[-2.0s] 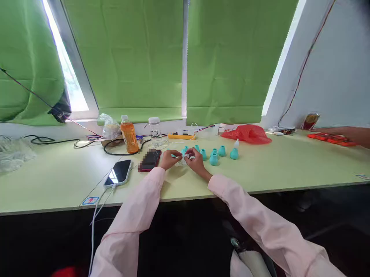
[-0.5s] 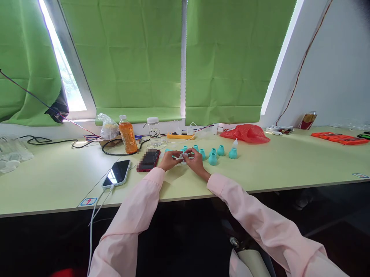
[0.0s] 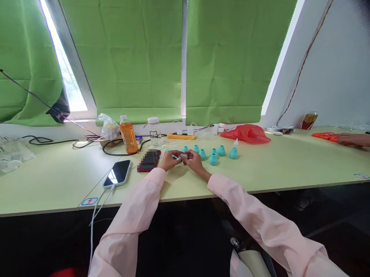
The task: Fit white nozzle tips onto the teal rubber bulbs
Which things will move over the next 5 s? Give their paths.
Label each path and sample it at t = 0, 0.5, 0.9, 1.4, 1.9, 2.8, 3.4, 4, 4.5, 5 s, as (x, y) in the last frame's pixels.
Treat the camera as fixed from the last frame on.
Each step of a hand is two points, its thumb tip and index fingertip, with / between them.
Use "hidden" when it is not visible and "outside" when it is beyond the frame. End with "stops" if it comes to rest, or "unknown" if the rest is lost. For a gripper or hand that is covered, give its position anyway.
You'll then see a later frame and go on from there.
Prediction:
teal rubber bulb: (203, 155) (203, 155) (203, 155) (203, 155) (203, 155) hidden hidden (199, 154) (196, 153) (193, 151)
white nozzle tip: (183, 156) (183, 156) (182, 157) (182, 157) (180, 158) (173, 153) (176, 155) (176, 154) (177, 154) (179, 155)
left hand: (182, 159)/(184, 154) (183, 159)/(183, 154) (184, 159)/(184, 155) (182, 159)/(183, 153) (182, 160)/(183, 157) (176, 155)/(175, 148) (179, 156)/(178, 151) (179, 157)/(178, 151) (179, 155)/(178, 151) (183, 154)/(183, 150)
right hand: (181, 157)/(183, 155) (182, 156)/(183, 155) (181, 156)/(183, 155) (181, 157)/(183, 155) (182, 158)/(183, 156) (193, 153)/(195, 144) (197, 155)/(194, 150) (198, 154)/(197, 146) (194, 154)/(194, 153) (190, 150)/(190, 145)

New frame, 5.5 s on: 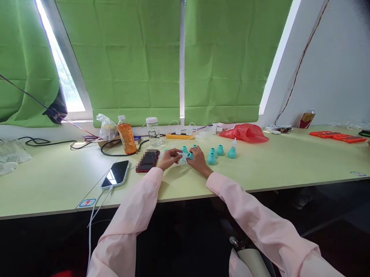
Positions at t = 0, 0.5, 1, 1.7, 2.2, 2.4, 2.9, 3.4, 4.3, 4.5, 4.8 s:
teal rubber bulb: (190, 155) (188, 158) (186, 159) (188, 161) (193, 166) (193, 166) (190, 155) (188, 156) (190, 161) (190, 159) (187, 156)
left hand: (184, 157)/(184, 153) (184, 155)/(184, 155) (184, 158)/(183, 157) (184, 159)/(184, 158) (186, 160)/(186, 159) (185, 160)/(186, 159) (180, 151)/(181, 153) (181, 154)/(180, 154) (182, 157)/(182, 154) (182, 156)/(182, 152) (178, 151)/(176, 160)
right hand: (188, 157)/(188, 155) (186, 160)/(187, 156) (186, 162)/(186, 160) (182, 167)/(186, 167) (184, 169)/(187, 168) (185, 167)/(188, 167) (186, 156)/(187, 152) (182, 161)/(185, 157) (185, 154)/(185, 161) (185, 153)/(185, 160) (180, 157)/(183, 155)

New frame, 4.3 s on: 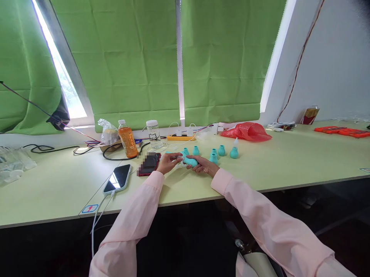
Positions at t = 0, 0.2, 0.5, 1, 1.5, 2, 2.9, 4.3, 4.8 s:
teal rubber bulb: (191, 162) (191, 161) (189, 158) (184, 163) (193, 153) (189, 159) (186, 160) (188, 165) (192, 163)
white nozzle tip: (183, 158) (183, 156) (180, 157) (176, 160) (185, 150) (181, 156) (178, 155) (179, 157) (189, 147)
left hand: (184, 159)/(184, 156) (184, 158)/(184, 154) (179, 153)/(177, 162) (176, 153)/(174, 152) (176, 155)/(178, 158) (179, 160)/(179, 159) (175, 154)/(173, 154) (176, 151)/(181, 153) (174, 149)/(180, 148)
right hand: (186, 156)/(187, 163) (186, 155)/(187, 162) (182, 159)/(184, 157) (178, 161)/(179, 162) (186, 152)/(188, 150) (183, 159)/(184, 157) (181, 161)/(180, 157) (182, 155)/(180, 160) (185, 151)/(186, 151)

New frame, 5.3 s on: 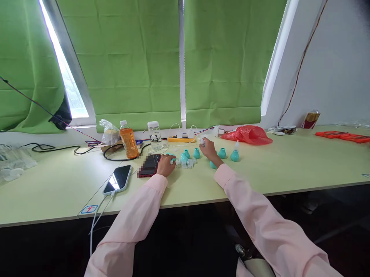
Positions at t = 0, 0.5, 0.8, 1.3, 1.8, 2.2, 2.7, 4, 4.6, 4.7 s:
white nozzle tip: (190, 163) (190, 163) (187, 163) (187, 162) (187, 160) (187, 161) (186, 162) (184, 167) (184, 165) (183, 174)
left hand: (174, 162)/(177, 158) (178, 162)/(179, 161) (176, 159)/(178, 159) (180, 166)/(182, 161) (180, 165)/(181, 160) (180, 166)/(183, 161) (185, 170)/(187, 168) (180, 168)/(182, 169) (181, 161)/(182, 161) (182, 164)/(183, 164)
right hand: (200, 144)/(200, 142) (199, 147)/(199, 137) (188, 163)/(184, 160) (189, 164)/(185, 160) (190, 162)/(186, 160) (189, 162)/(186, 161) (189, 163)/(187, 162) (183, 171)/(184, 166) (184, 160)/(184, 159) (184, 163)/(183, 163)

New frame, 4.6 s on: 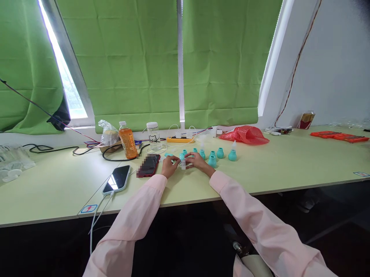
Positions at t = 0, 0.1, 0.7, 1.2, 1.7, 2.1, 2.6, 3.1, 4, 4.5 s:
white nozzle tip: (183, 165) (182, 174) hidden hidden hidden (179, 171) (182, 161) stops
right hand: (183, 160)/(183, 160) (183, 163)/(182, 163) (171, 224)/(162, 206) (188, 255)/(191, 250) (200, 248)/(197, 244) (184, 173)/(176, 172) (181, 165)/(181, 160) (185, 157)/(182, 157) (183, 161)/(183, 159) (183, 162)/(183, 159)

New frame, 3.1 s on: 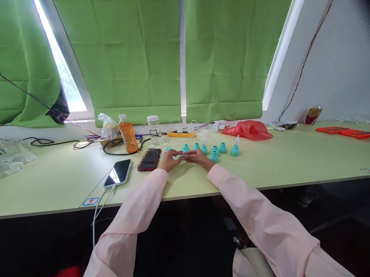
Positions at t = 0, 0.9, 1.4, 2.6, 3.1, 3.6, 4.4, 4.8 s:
right hand: (186, 152)/(183, 152) (184, 155)/(184, 154) (184, 156)/(184, 154) (184, 156)/(184, 153) (184, 155)/(185, 153) (184, 155)/(185, 154) (182, 156)/(183, 155) (202, 143)/(204, 138)

